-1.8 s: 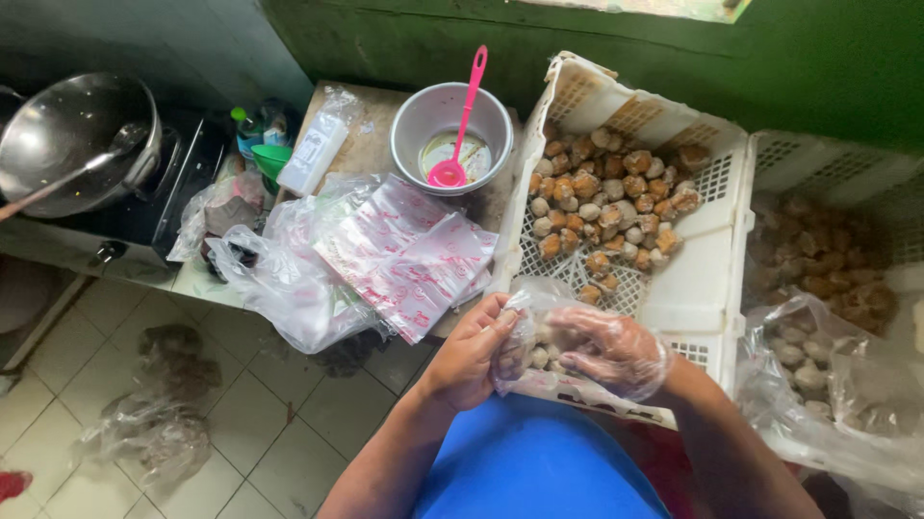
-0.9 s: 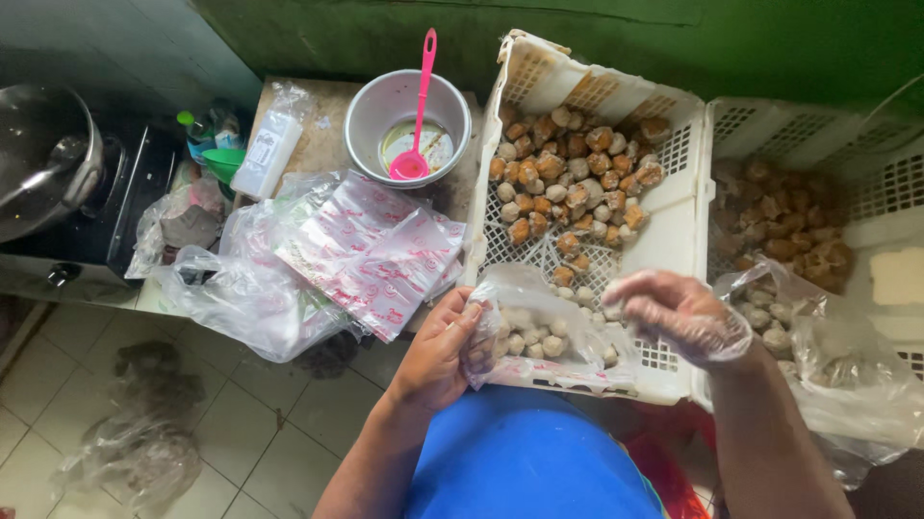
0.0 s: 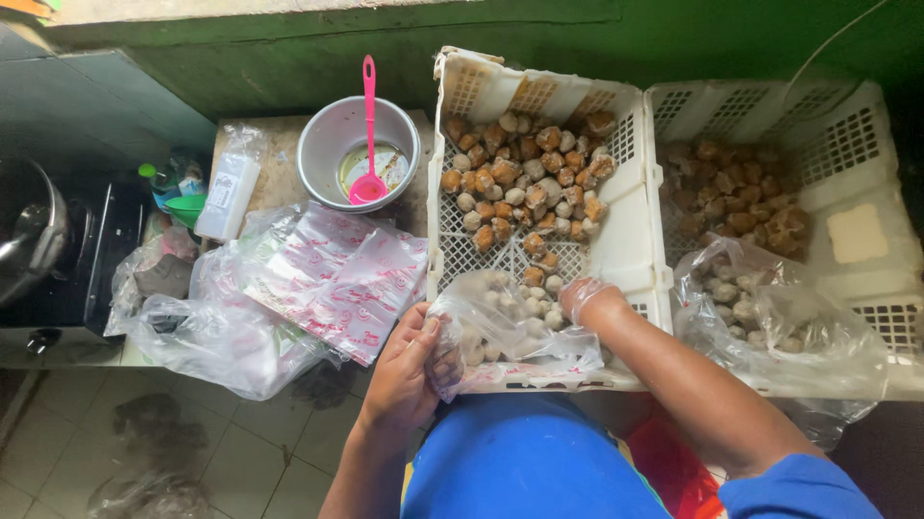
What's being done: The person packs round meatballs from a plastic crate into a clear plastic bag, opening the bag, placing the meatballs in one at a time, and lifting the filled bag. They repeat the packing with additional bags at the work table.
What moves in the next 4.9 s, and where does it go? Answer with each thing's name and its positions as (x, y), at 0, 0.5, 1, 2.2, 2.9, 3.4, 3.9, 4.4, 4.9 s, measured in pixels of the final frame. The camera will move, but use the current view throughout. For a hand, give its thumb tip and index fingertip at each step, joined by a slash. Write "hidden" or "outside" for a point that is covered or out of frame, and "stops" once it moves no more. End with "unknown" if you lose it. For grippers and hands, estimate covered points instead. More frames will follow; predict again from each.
clear plastic bag with red print: (505, 332) (504, 326) (508, 328) (523, 316) (564, 239) (563, 251) (570, 238) (573, 241) (558, 236)
left hand: (435, 323)/(445, 320) (440, 317)/(452, 316) (442, 320)/(452, 318) (461, 275)/(469, 278) (523, 213)/(520, 216) (524, 225)/(534, 228) (528, 217)/(542, 224) (526, 210)/(524, 232) (510, 211)/(503, 212)
right hand: (576, 303)/(575, 301) (575, 316)/(570, 308) (581, 294)/(572, 278) (554, 336)/(530, 284) (601, 233)/(603, 200) (547, 343)/(533, 331) (543, 311)/(525, 299) (609, 251)/(652, 195) (648, 197)/(633, 196)

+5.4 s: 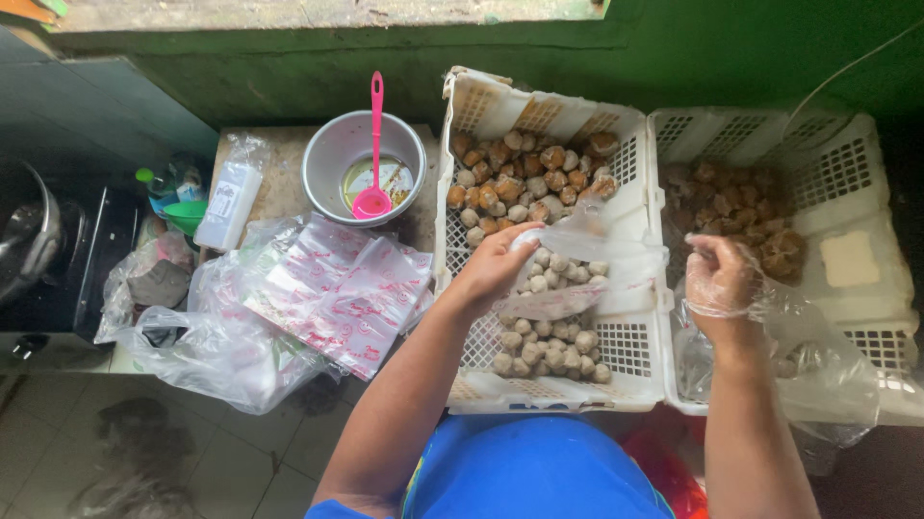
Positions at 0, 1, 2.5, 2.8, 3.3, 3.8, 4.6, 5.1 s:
round grey meatball: hidden hidden hidden hidden (611, 329) (582, 278) hidden hidden
left hand: (535, 240)/(543, 226) (532, 229)/(548, 227) (528, 231)/(543, 227) (524, 230)/(542, 228) (524, 227)/(540, 228) (526, 227)/(542, 227) (525, 228)/(542, 225) (511, 240)/(526, 240)
right hand: (689, 251)/(686, 245) (547, 346)/(536, 331) (559, 334)/(530, 312) (528, 333)/(507, 312) (611, 340)/(594, 325) (592, 294)/(594, 263) (584, 356)/(576, 341) (569, 324)/(559, 300)

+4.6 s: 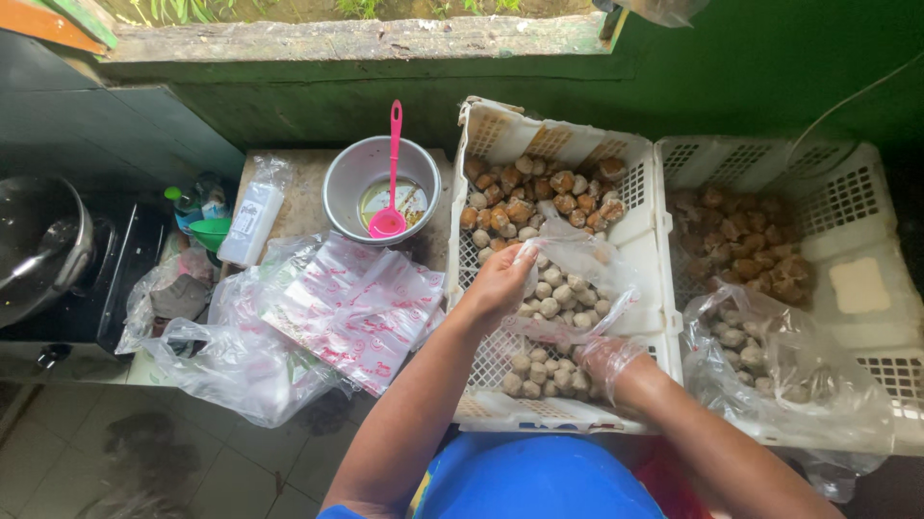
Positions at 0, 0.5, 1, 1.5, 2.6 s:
clear plastic bag with red print: (572, 288) (558, 290) (553, 285) (566, 288) (554, 279)
left hand: (536, 250)/(552, 247) (522, 261)/(537, 261) (515, 260)/(531, 255) (528, 249)/(546, 243) (509, 257)/(524, 250)
right hand: (594, 378)/(586, 362) (579, 345)/(569, 321) (513, 374)/(503, 360) (578, 330)/(575, 297) (550, 335)/(534, 313)

